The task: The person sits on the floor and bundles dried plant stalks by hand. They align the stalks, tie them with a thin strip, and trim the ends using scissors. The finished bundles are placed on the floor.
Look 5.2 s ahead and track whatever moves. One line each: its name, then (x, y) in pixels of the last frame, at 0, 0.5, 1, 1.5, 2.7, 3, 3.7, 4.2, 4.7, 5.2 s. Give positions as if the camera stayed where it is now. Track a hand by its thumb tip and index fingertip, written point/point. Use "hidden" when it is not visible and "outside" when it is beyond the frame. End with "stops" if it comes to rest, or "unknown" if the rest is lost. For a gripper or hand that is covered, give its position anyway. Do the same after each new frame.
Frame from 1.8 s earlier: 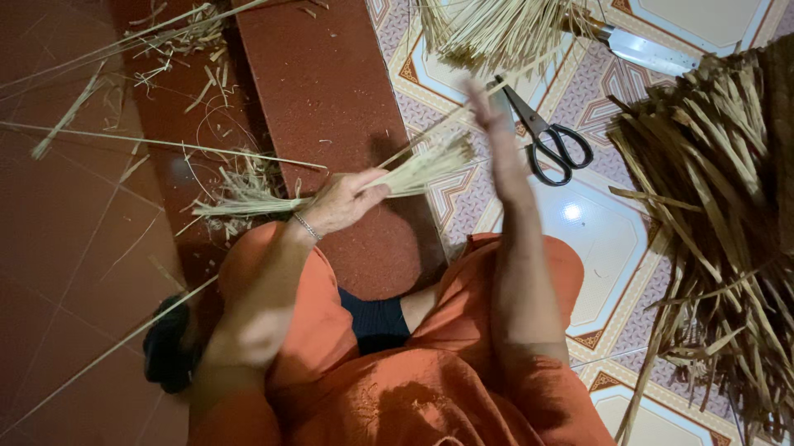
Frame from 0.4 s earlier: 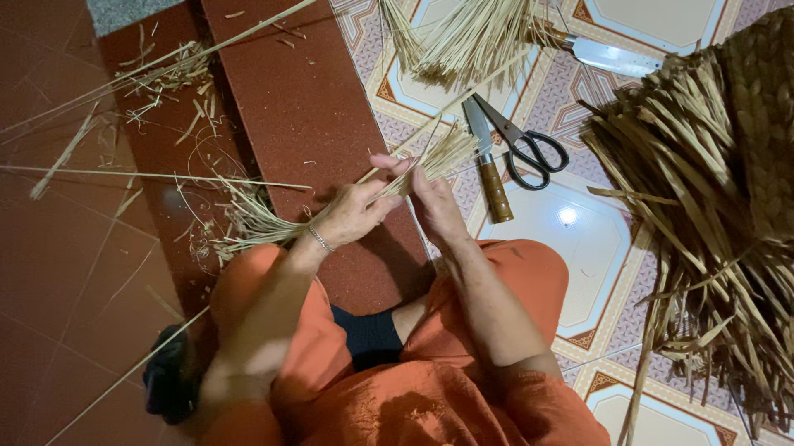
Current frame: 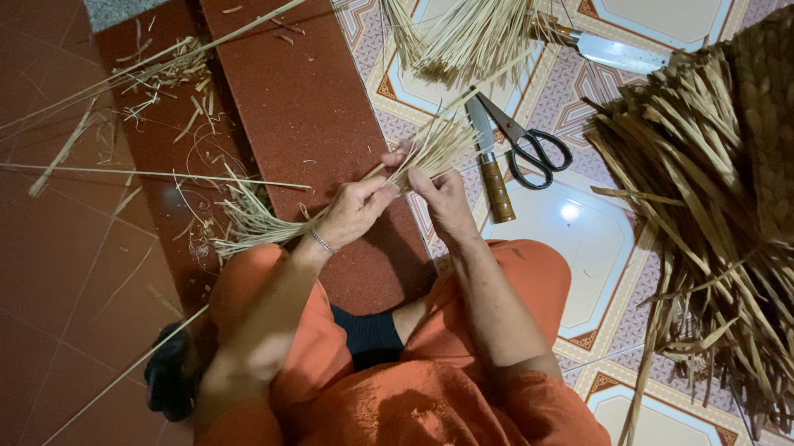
bundle of thin pale stalks: (357, 198) (314, 215) (316, 217) (316, 218) (334, 219) (333, 211) (408, 190) (407, 187) (405, 196) (398, 192)
long pale single strip: (298, 235) (298, 235) (298, 235) (298, 235) (298, 235) (298, 235) (298, 235) (372, 183) (365, 205) (363, 236)
left hand: (393, 188)/(390, 192) (392, 191)/(389, 189) (396, 194)/(385, 196) (391, 190)/(386, 191) (391, 207)/(380, 206) (388, 183)/(381, 177) (423, 132)/(409, 106) (395, 159)/(395, 158) (398, 177)/(399, 176) (397, 189)/(398, 178)
right hand: (414, 169)/(407, 148) (448, 152)/(452, 139) (447, 154)/(449, 150) (449, 152)/(458, 143) (493, 117)/(473, 98) (543, 113)/(506, 102) (514, 129)/(493, 134) (499, 124)/(480, 131) (480, 129)/(468, 127) (478, 126)/(468, 133)

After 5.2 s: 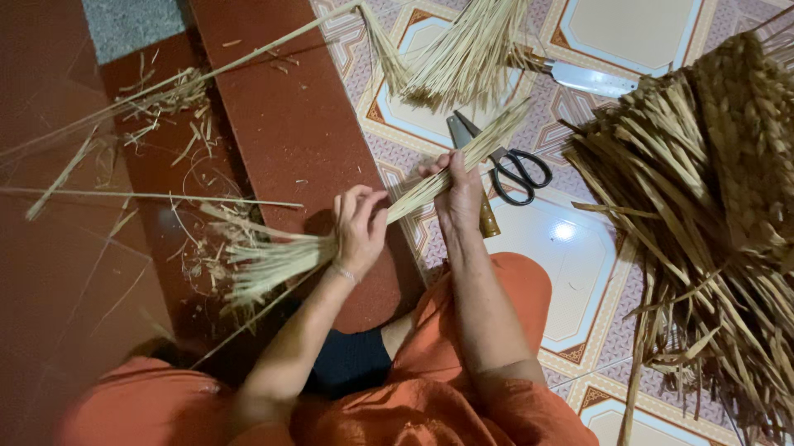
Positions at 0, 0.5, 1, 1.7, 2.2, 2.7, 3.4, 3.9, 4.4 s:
bundle of thin pale stalks: (385, 214) (373, 198) (347, 202) (313, 199) (174, 131) (262, 195) (328, 243) (308, 256) (313, 238)
long pale single strip: (335, 254) (196, 271) (122, 264) (73, 268) hidden hidden (391, 157) (363, 187) (357, 178)
left hand: (384, 212)/(384, 202) (342, 206)/(360, 199) (265, 185)/(273, 179) (122, 179)/(146, 166) outside/(30, 52) unknown
right hand: (460, 153)/(451, 159) (477, 146)/(469, 149) (474, 159)/(464, 163) (462, 162)/(450, 169) (402, 187)/(361, 202) (383, 206)/(367, 203) (392, 161)/(391, 172) (404, 151)/(395, 151) (410, 152)/(409, 160)

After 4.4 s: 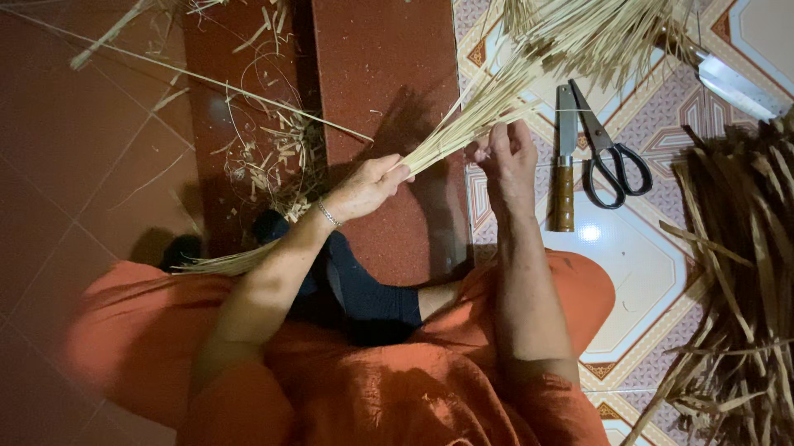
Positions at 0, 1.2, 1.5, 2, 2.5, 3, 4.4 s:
bundle of thin pale stalks: (366, 188) (366, 191) (354, 195) (325, 203) (334, 201) (341, 210) (345, 213)
long pale single strip: (453, 136) (464, 138) (463, 142) (462, 135) (461, 129) (501, 138) (493, 134)
left hand: (408, 168)/(407, 182) (404, 173)/(400, 187) (392, 181)/(388, 194) (363, 185)/(361, 197) (369, 180)/(370, 190) (378, 198)/(374, 203) (377, 202)/(378, 205)
right hand: (498, 124)/(491, 132) (523, 133)/(522, 147) (619, 143)/(615, 154) (663, 163)/(657, 172) (535, 132)/(532, 114) (555, 132)/(549, 131) (490, 165)/(500, 148)

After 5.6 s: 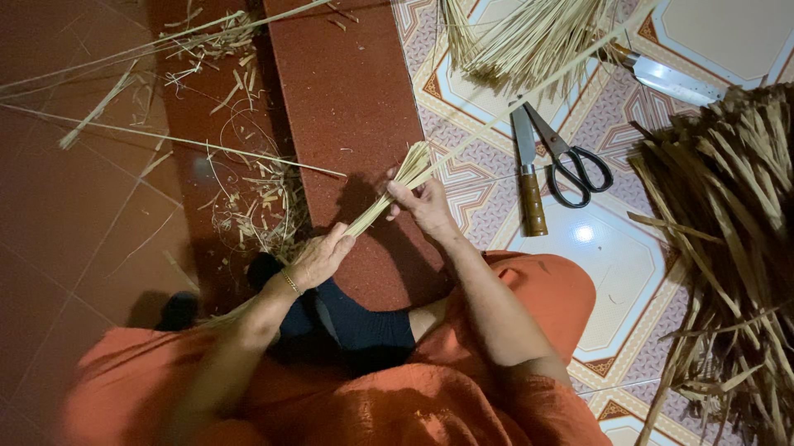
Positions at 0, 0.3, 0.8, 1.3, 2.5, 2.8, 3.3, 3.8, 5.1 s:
bundle of thin pale stalks: (329, 248) (326, 252) (332, 230) (322, 221) (307, 218) (306, 222) (308, 224) (307, 227) (306, 235)
black-handled scissors: (563, 152) (563, 152) (563, 152) (562, 148) (415, 208) (412, 205) (409, 198) (413, 204) (415, 208)
long pale single strip: (447, 159) (442, 161) (443, 148) (412, 140) (407, 135) (418, 136) (419, 141) (423, 143) (424, 147)
left hand: (350, 239)/(347, 237) (364, 216)/(364, 205) (377, 193)/(378, 206) (361, 188)/(359, 199) (344, 186)/(338, 192) (347, 190)/(339, 196) (349, 193)/(340, 202) (352, 198)/(347, 201) (359, 202)/(358, 203)
right hand: (391, 185)/(388, 175) (388, 186)/(384, 185) (422, 200)/(422, 180) (561, 174)/(588, 157) (430, 196)/(420, 212) (415, 186)/(413, 201) (414, 185)/(416, 204) (408, 204)/(412, 199) (400, 207)/(410, 210)

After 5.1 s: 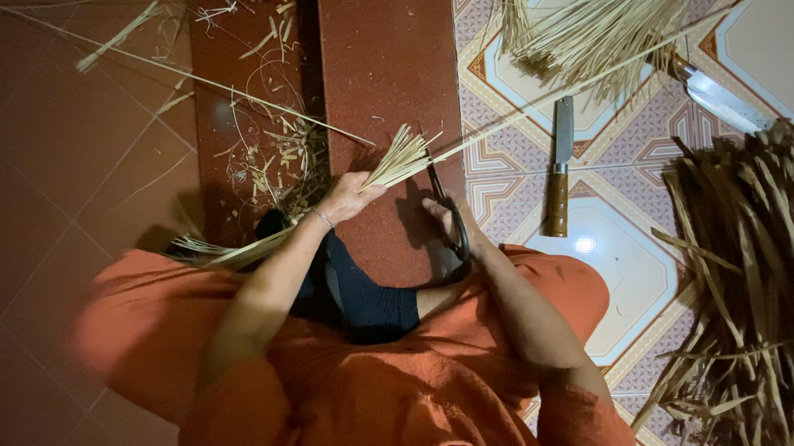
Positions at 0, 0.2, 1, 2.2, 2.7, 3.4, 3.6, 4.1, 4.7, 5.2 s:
bundle of thin pale stalks: (325, 213) (322, 212) (327, 213) (325, 215) (318, 197) (253, 165) (235, 173) (202, 203) (166, 239) (224, 196)
black-handled scissors: (444, 204) (443, 203) (444, 202) (442, 204) (442, 189) (467, 191) (462, 244) stops
long pale single strip: (459, 146) (459, 147) (459, 147) (456, 146) (454, 119) (380, 114) (373, 126) (350, 150) (318, 142) (367, 156)
left hand: (384, 190)/(382, 190) (383, 188)/(380, 188) (388, 191)/(386, 192) (386, 191)/(384, 189) (374, 167)/(369, 167) (341, 133)/(336, 130) (335, 140)/(331, 134) (324, 156)/(321, 145) (311, 158)/(296, 161) (301, 174)/(312, 166)
right hand: (425, 202)/(433, 206) (426, 205)/(434, 205) (429, 202)/(435, 207) (428, 212)/(430, 201) (440, 194)/(434, 192) (466, 202)/(477, 177) (471, 175)/(472, 163) (412, 129)/(437, 131) (411, 103)/(414, 101) (379, 175)/(389, 166)

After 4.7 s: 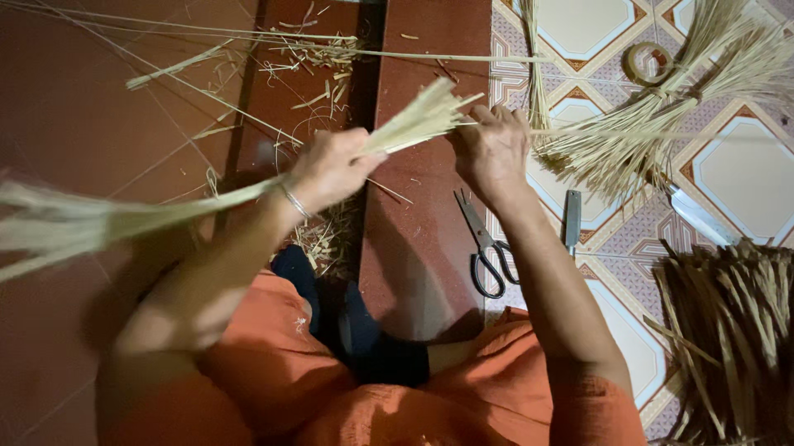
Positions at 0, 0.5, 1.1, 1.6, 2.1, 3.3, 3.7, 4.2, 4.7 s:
bundle of thin pale stalks: (254, 192) (311, 168) (259, 163) (316, 164) (324, 170) (330, 178) (330, 180) (332, 182) (331, 186)
black-handled scissors: (485, 245) (485, 245) (485, 245) (485, 245) (477, 246) (482, 209) (483, 207) (485, 209) (482, 215)
long pale single strip: (385, 146) (436, 151) (418, 144) (445, 139) (439, 148) (442, 160) (442, 167) (444, 171) (437, 175)
left hand: (381, 154)/(367, 156) (377, 161)/(378, 162) (385, 148)/(376, 142) (391, 151)/(384, 154) (393, 152)/(385, 160) (403, 166)/(395, 163) (406, 170)/(396, 164) (408, 175)/(399, 169) (410, 178)/(398, 173)
right hand: (457, 133)/(460, 132) (456, 153)/(461, 151) (468, 141)/(474, 139) (499, 180)/(505, 169) (481, 263)/(487, 248) (500, 219)/(458, 195) (501, 219)/(458, 192) (512, 224)/(457, 196) (489, 218)/(456, 212)

